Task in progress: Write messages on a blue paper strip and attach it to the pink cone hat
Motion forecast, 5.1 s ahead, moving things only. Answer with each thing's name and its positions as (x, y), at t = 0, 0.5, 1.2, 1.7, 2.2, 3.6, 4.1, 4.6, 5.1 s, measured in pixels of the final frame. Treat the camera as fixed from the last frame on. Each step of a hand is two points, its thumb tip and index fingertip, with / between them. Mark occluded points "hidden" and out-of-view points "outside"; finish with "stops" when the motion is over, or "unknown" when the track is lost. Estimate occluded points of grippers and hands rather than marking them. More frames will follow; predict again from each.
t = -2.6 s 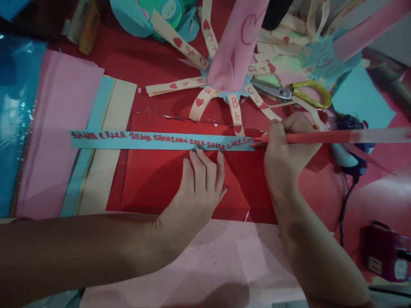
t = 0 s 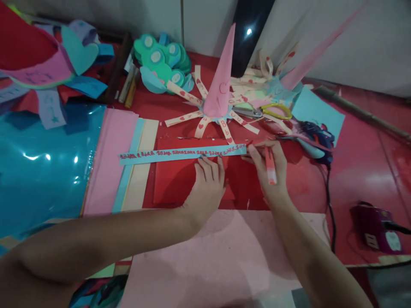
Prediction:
blue paper strip with red writing: (183, 154) (185, 152) (238, 156) (252, 151) (248, 151) (249, 153) (243, 152) (239, 141) (249, 143)
red marker pen: (270, 164) (263, 168) (314, 184) (332, 172) (284, 184) (271, 142) (267, 139) (273, 137) (281, 144)
left hand: (223, 178)/(218, 156) (222, 179)/(219, 157) (223, 180)/(225, 159) (223, 180)/(223, 158) (220, 180)/(223, 158) (211, 144)/(208, 142) (216, 153)/(214, 142) (209, 145)/(210, 143) (221, 151)/(221, 147)
right hand: (250, 148)/(256, 147) (245, 155)/(256, 152) (288, 170)/(307, 166) (306, 154)/(329, 153) (279, 155)/(296, 146) (272, 145)/(274, 132) (278, 144)/(279, 128) (259, 157)/(260, 133) (284, 141)/(290, 125)

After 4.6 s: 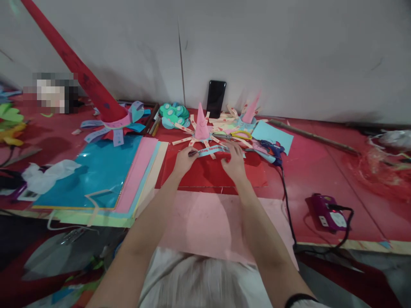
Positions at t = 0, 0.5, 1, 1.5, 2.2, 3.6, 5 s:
blue paper strip with red writing: (213, 150) (219, 151) (222, 158) (214, 136) (220, 144) (220, 133) (235, 144)
red marker pen: (230, 145) (240, 151) (244, 151) (229, 150) hidden (218, 169) (258, 156)
left hand: (197, 153)/(198, 152) (202, 155)/(203, 153) (208, 159)/(207, 157) (202, 147)/(201, 149) (208, 152)/(205, 152) (203, 149)/(202, 149) (204, 157)/(205, 153)
right hand: (226, 158)/(222, 144) (240, 149)/(242, 140) (246, 158)/(245, 143) (238, 154)/(238, 148) unknown

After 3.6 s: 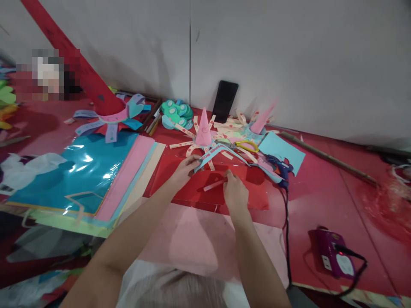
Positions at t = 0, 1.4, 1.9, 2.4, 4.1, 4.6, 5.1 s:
blue paper strip with red writing: (222, 149) (237, 164) (239, 164) (235, 171) stops
red marker pen: (216, 184) (262, 178) (272, 180) (275, 183) (223, 172) (224, 167) (236, 176)
left hand: (201, 162)/(200, 161) (201, 168)/(204, 164) (195, 165)/(203, 160) (201, 170)/(206, 166) unknown
right hand: (228, 181)/(223, 176) (253, 164)/(261, 169) (267, 167)/(272, 171) (279, 171)/(284, 169) (217, 168)/(218, 162) (216, 167)/(218, 161) (229, 161)/(223, 161)

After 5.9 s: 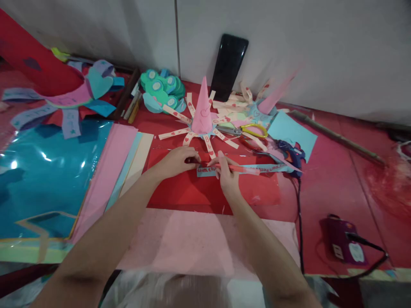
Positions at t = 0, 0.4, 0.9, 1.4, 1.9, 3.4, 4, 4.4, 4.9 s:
blue paper strip with red writing: (247, 169) (246, 167) (241, 169) (240, 172) (238, 172) stops
red marker pen: (235, 169) (235, 169) (231, 169) (228, 176) (228, 171) stops
right hand: (220, 153)/(210, 167) (221, 153)/(209, 162) (216, 155)/(209, 166) (207, 162)/(209, 175) (207, 160)/(216, 173) (204, 163)/(211, 175) stops

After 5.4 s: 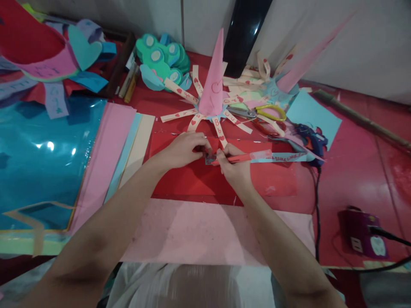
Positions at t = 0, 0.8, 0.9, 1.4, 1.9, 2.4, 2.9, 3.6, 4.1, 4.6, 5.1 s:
red marker pen: (241, 157) (242, 158) (242, 158) (247, 156) (244, 158) (244, 158) (245, 157) (245, 157) (249, 155) (253, 154) (253, 155)
right hand: (218, 149)/(225, 163) (219, 148)/(225, 163) (220, 148)/(226, 162) (228, 141)/(226, 157) (214, 149)/(223, 165) (218, 147)/(226, 163) (220, 149)/(228, 163) (220, 149)/(227, 162) (223, 148)/(229, 162) (226, 145)/(231, 159) (227, 144)/(229, 158)

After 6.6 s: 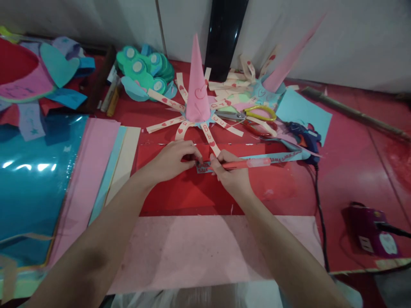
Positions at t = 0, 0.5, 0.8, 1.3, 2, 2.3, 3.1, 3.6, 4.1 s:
red marker pen: (240, 164) (240, 164) (240, 165) (241, 163) (250, 160) (254, 156) (246, 160) stops
right hand: (211, 156)/(221, 171) (212, 157)/(225, 170) (212, 158)/(224, 170) (215, 159)/(223, 171) (221, 152)/(229, 167) (225, 149)/(232, 166) (218, 152)/(226, 167) stops

